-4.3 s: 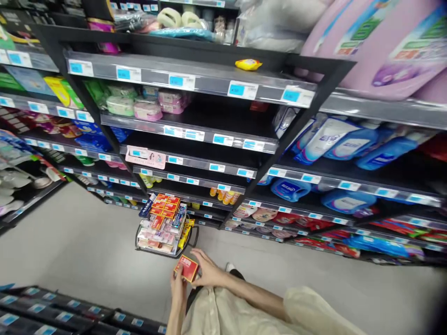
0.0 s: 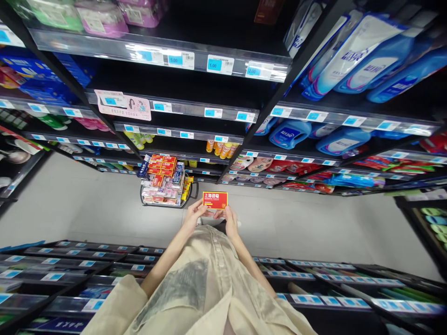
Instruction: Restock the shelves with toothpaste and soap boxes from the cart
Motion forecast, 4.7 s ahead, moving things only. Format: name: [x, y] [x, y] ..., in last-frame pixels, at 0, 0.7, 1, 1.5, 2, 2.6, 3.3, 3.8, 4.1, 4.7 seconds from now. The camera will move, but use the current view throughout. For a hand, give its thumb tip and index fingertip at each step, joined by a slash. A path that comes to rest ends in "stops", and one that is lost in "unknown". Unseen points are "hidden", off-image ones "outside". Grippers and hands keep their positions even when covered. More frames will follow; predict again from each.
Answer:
right hand: [227, 206]/[217, 214] [224, 204]/[216, 213] [225, 203]/[216, 212] [224, 204]/[217, 214] [225, 205]/[218, 215] [224, 205]/[218, 215] [224, 206]/[217, 215] [224, 205]/[218, 213] [220, 207]/[219, 205] [219, 206]/[218, 209]

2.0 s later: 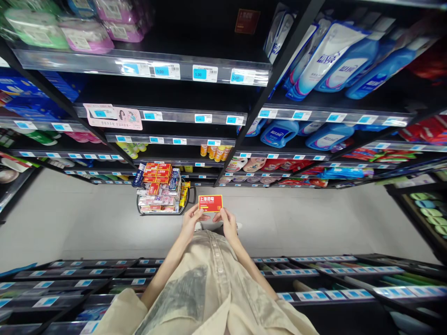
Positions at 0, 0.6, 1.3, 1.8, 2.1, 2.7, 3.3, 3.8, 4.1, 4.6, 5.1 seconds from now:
right hand: [221, 208]/[215, 219] [221, 209]/[215, 219] [220, 210]/[215, 219] [221, 209]/[216, 217] [217, 210]/[216, 208] [216, 210]/[215, 213] [216, 209]/[215, 213] [219, 208]/[214, 212] [218, 209]/[214, 214] [217, 209]/[213, 213] [219, 210]/[216, 211]

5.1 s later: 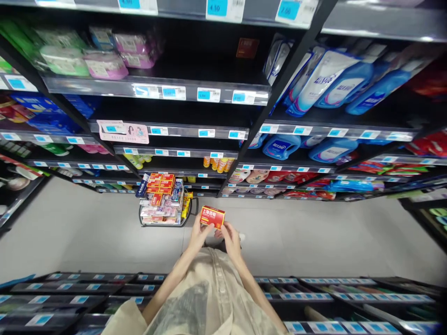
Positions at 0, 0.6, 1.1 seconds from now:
red soap box: [212, 219] [226, 205] [243, 135]
left hand: [212, 222]/[208, 212] [224, 206]/[221, 197] [237, 137]/[232, 127]
right hand: [221, 225]/[218, 225] [239, 211]/[235, 206] [273, 186]/[265, 189]

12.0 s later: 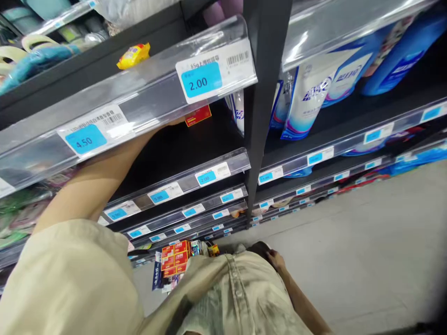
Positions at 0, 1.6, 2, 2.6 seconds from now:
right hand: [266, 252]/[268, 257] [285, 255]/[294, 254] [289, 259]/[293, 257] [259, 285]/[262, 281]

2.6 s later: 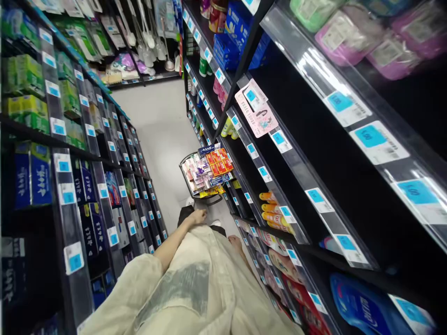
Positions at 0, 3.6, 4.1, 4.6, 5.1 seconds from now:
dark blue toothpaste box: hidden [175, 207] [157, 201] [173, 205] [195, 195]
left hand: [207, 218]/[205, 215] [152, 217]/[164, 217] [132, 212]/[148, 211] [152, 216]/[164, 214] [170, 204]/[183, 205]

